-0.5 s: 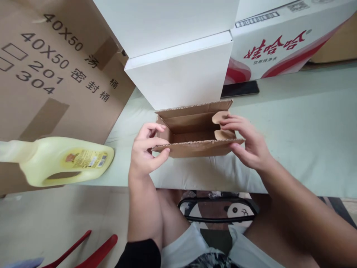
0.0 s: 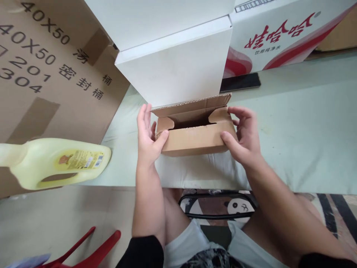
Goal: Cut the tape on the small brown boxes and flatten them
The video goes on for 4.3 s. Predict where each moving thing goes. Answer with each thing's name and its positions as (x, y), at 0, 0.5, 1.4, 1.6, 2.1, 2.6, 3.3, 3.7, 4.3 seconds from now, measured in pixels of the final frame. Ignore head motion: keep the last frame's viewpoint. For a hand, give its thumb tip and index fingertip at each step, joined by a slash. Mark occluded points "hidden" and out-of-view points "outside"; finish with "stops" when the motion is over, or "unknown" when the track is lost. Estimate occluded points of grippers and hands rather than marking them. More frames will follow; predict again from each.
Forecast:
small brown cardboard box: (193, 130) (199, 131) (199, 112) (205, 124) (195, 133) (195, 133) (223, 146) stops
white utility knife: (229, 127) (229, 127) (229, 127) (229, 127) (229, 127) (231, 132) (287, 139) (265, 141) (267, 138)
left hand: (169, 130)/(149, 106) (184, 154)/(178, 125) (173, 127)/(182, 133) (187, 143)/(187, 151) (190, 144)/(192, 130) (190, 144)/(183, 119) (214, 164)/(219, 127) stops
right hand: (222, 132)/(230, 107) (221, 133)/(218, 121) (221, 138)/(216, 113) (223, 137)/(211, 121) (216, 140)/(207, 125) (232, 133)/(225, 121) (245, 129)/(251, 123) (233, 134)/(236, 126) (237, 128)/(238, 130)

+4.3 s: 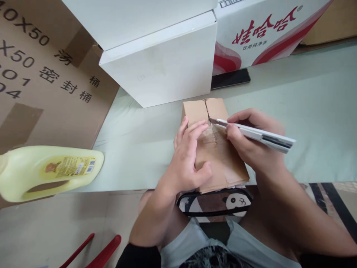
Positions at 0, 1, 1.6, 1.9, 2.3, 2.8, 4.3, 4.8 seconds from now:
small brown cardboard box: (214, 145) (197, 136) (185, 124) (186, 120) (185, 124) (179, 129) (184, 141) (187, 157)
white utility knife: (254, 134) (259, 118) (223, 127) (228, 142) stops
left hand: (207, 164)/(210, 126) (200, 152)/(180, 118) (152, 129)/(142, 117) (156, 121)/(155, 120) (150, 119)/(150, 119) (161, 166)/(166, 156) unknown
right hand: (227, 125)/(227, 127) (240, 105)/(242, 106) (228, 121)/(221, 118) (226, 123)/(214, 121) (214, 137)/(212, 127) (220, 124)/(224, 124) (211, 135)/(215, 128) (222, 122)/(217, 114)

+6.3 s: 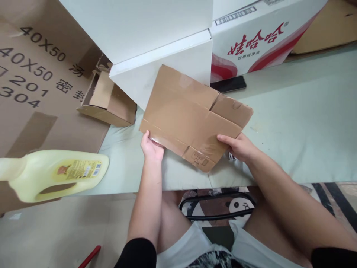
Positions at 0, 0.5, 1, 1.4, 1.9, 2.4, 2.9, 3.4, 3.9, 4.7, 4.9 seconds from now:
small brown cardboard box: (194, 118) outside (308, 49) stops
small brown cardboard box: (108, 100) (108, 100) (108, 100) (108, 100) (132, 107) (159, 116) (189, 125) (199, 126) (198, 132) (197, 134) (197, 131)
left hand: (148, 131)/(151, 128) (153, 131)/(153, 134) (155, 128)/(157, 131) (147, 130)/(150, 135) unknown
right hand: (216, 136)/(215, 129) outside unknown

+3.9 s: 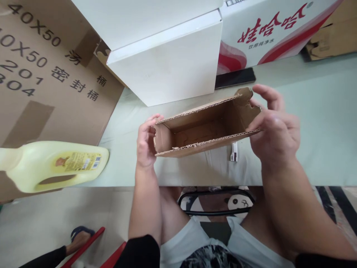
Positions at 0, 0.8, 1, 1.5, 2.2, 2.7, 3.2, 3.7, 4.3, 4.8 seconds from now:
small brown cardboard box: (202, 127) (200, 129) (200, 125) (199, 122) (201, 123) (199, 103) (198, 121) (197, 122) (205, 127) (233, 142)
white utility knife: (234, 150) (234, 150) (234, 150) (234, 150) (234, 150) (234, 150) (234, 147) (234, 145) (262, 113) (304, 136)
left hand: (145, 147)/(154, 123) (153, 140)/(157, 118) (147, 137)/(165, 124) (174, 138)/(157, 110) (182, 147)/(172, 120) (176, 127)/(185, 132) (172, 133)/(169, 114) (189, 143)/(190, 125) (199, 151)/(200, 131) (226, 176)/(226, 147)
right hand: (265, 120)/(247, 133) (250, 136)/(244, 111) (254, 133)/(243, 113) (226, 126)/(234, 99) (231, 128)/(231, 102) (221, 137)/(214, 110) (212, 144)/(201, 133) (229, 137)/(232, 127) (262, 109)/(263, 92) (248, 121)/(246, 125)

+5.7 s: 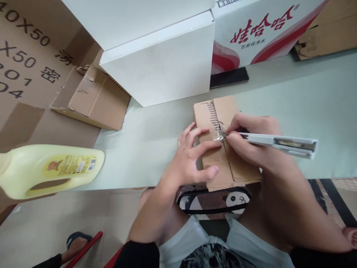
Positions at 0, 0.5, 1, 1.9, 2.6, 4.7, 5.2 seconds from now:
small brown cardboard box: (226, 141) (219, 140) (194, 134) (194, 112) (197, 112) (179, 108) outside
white utility knife: (271, 141) (302, 131) (233, 124) hidden hidden (234, 116) (234, 116)
left hand: (217, 169)/(219, 145) (205, 162)/(212, 140) (180, 150)/(174, 134) (171, 131)/(166, 124) (174, 145)/(173, 139) (138, 122)/(140, 118) (146, 124)/(147, 123)
right hand: (231, 135)/(232, 140) (262, 123)/(260, 124) (235, 125)/(231, 113) (218, 132)/(213, 115) (215, 126)/(233, 114) (222, 137)/(217, 131) outside

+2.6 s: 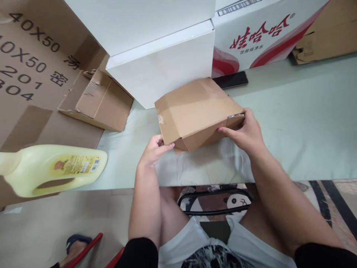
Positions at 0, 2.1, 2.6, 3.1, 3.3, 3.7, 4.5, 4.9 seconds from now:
small brown cardboard box: (198, 114) (181, 110) outside outside (337, 25) stops
small brown cardboard box: (99, 102) (99, 102) (99, 102) (99, 102) (99, 102) (99, 102) (109, 119) (188, 125)
left hand: (175, 146)/(174, 140) (141, 123)/(143, 119) (149, 125)/(149, 124) (152, 123)/(154, 124) (148, 124)/(151, 126) (141, 128)/(142, 131) (88, 128)/(83, 132) (163, 142)/(157, 141)
right hand: (215, 128)/(233, 116) (222, 138)/(218, 132) outside outside (265, 94)/(263, 99) (212, 140)/(210, 139) (213, 139)/(212, 140) (232, 120)/(228, 116)

